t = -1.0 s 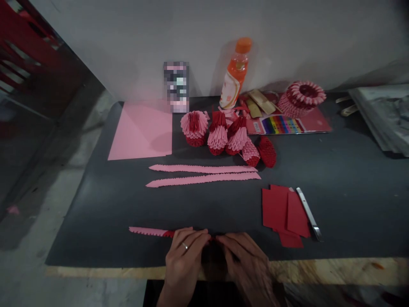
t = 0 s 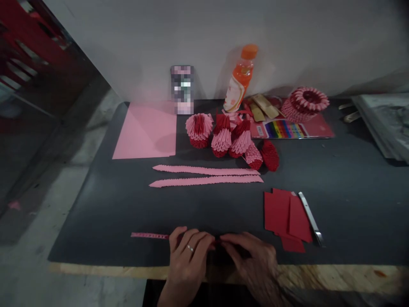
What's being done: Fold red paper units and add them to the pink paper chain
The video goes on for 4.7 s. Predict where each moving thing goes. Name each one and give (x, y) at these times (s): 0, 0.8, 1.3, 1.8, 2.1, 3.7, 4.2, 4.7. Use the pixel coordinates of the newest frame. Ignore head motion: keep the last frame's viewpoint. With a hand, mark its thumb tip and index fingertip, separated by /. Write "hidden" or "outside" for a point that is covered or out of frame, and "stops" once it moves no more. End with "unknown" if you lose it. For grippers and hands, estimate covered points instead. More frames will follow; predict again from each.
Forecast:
pink and red paper chain: (171, 237) (173, 244) (174, 233) (181, 215) stops
red paper sheet: hidden hidden hidden (275, 212) (273, 210) (221, 259) (218, 248) (222, 245)
left hand: (203, 238)/(213, 239) (207, 243)/(218, 241) (208, 235)/(220, 231) (203, 238)/(214, 225) (214, 234)/(215, 213) (205, 256)/(216, 250) (207, 249)/(206, 232) (215, 246)/(217, 241)
right hand: (224, 238)/(216, 240) (218, 243)/(215, 245) (221, 239)/(217, 237) (282, 230)/(277, 218) (286, 233)/(270, 223) (248, 272)/(232, 259) (230, 249)/(228, 252) unknown

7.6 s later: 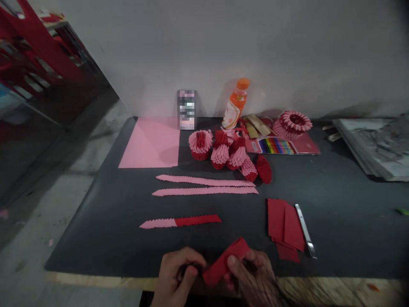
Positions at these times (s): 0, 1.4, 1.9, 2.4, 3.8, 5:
red paper sheet: (225, 263) (215, 255) (217, 259) (214, 257) (212, 257) (214, 263)
left hand: (204, 266)/(205, 266) (209, 250)/(201, 240) (213, 268)/(206, 248) (209, 248)/(207, 269) (206, 253)/(212, 265) (216, 266)/(212, 269)
right hand: (226, 250)/(224, 269) (211, 261)/(212, 266) (219, 259)/(211, 273) (231, 264)/(220, 251) (212, 257)/(210, 255) (224, 274)/(217, 245)

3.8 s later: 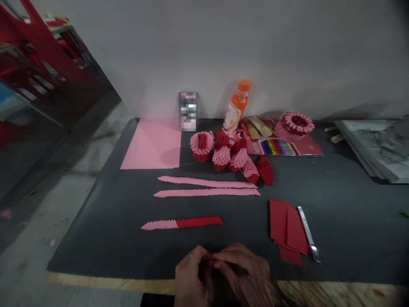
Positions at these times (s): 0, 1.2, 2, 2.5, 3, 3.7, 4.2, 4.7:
red paper sheet: (214, 259) (215, 266) (210, 254) (216, 257) (210, 260) (214, 250) (211, 252) (211, 258)
left hand: (207, 255)/(213, 268) (217, 268)/(214, 272) (215, 249)/(218, 253) (209, 248)/(214, 274) (220, 254)/(220, 265) (222, 259)/(217, 258) (216, 250)/(216, 260) unknown
right hand: (214, 259)/(212, 257) (226, 277)/(219, 247) (225, 257)/(219, 256) (238, 290)/(216, 261) (236, 284)/(218, 264) (222, 250)/(223, 256) (222, 251)/(218, 254) (233, 277)/(218, 268)

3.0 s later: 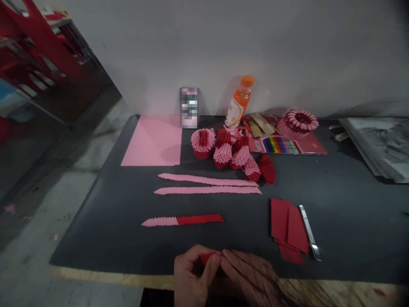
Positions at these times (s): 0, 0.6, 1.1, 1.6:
red paper sheet: (210, 258) (214, 247) (211, 250) (212, 255)
right hand: (236, 282)/(218, 261) (223, 248)/(223, 254) (222, 248)/(218, 252) (233, 274)/(218, 266)

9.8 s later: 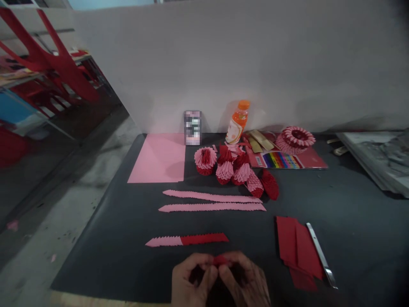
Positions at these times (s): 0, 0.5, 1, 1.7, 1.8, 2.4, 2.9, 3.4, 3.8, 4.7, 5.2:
red paper sheet: (220, 260) (221, 261) (221, 271) (222, 268) (220, 267) (221, 272) (218, 266) (217, 263) (220, 264) (218, 274) (219, 275)
left hand: (220, 267)/(215, 264) (221, 264)/(220, 266) (222, 275)/(219, 273) (222, 262)/(225, 272) (223, 264)/(225, 272) (223, 269)/(220, 263) (216, 260)/(221, 270) (219, 259)/(216, 266) (221, 263)/(220, 270) (215, 264)/(221, 273) (218, 273)/(220, 276)
right hand: (217, 267)/(217, 258) (224, 267)/(221, 265) (231, 280)/(226, 280) (225, 269)/(220, 266) (223, 269)/(220, 267) (226, 268)/(222, 269) (216, 258)/(214, 267) (216, 265)/(216, 257) (221, 262)/(218, 258) (224, 279)/(217, 276) (230, 296)/(215, 280)

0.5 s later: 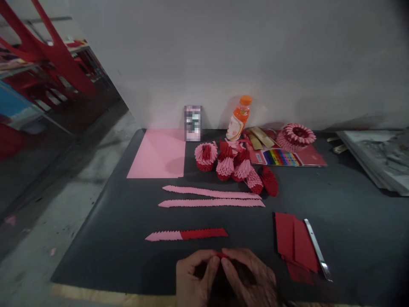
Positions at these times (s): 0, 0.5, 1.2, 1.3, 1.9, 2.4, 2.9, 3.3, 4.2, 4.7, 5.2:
red paper sheet: (220, 255) (220, 264) (221, 261) (220, 260) (220, 265) (217, 260) (216, 257) (219, 257) (217, 267) (218, 268) (222, 266)
left hand: (220, 258)/(219, 260) (221, 268)/(218, 266) (222, 256)/(224, 265) (223, 257)/(224, 265) (222, 262)/(219, 257) (215, 254)/(220, 264) (218, 253)/(216, 260) (220, 257)/(219, 263) (215, 257)/(220, 266) (218, 266)/(219, 269) (224, 262)/(219, 264)
right hand: (223, 260)/(220, 258) (231, 273)/(225, 272) (225, 262)/(220, 259) (222, 263)/(219, 261) (225, 261)/(221, 262) (216, 252)/(214, 261) (216, 259)/(215, 250) (220, 255)/(217, 252) (224, 271)/(217, 269) (229, 288)/(215, 273) (239, 276)/(223, 274)

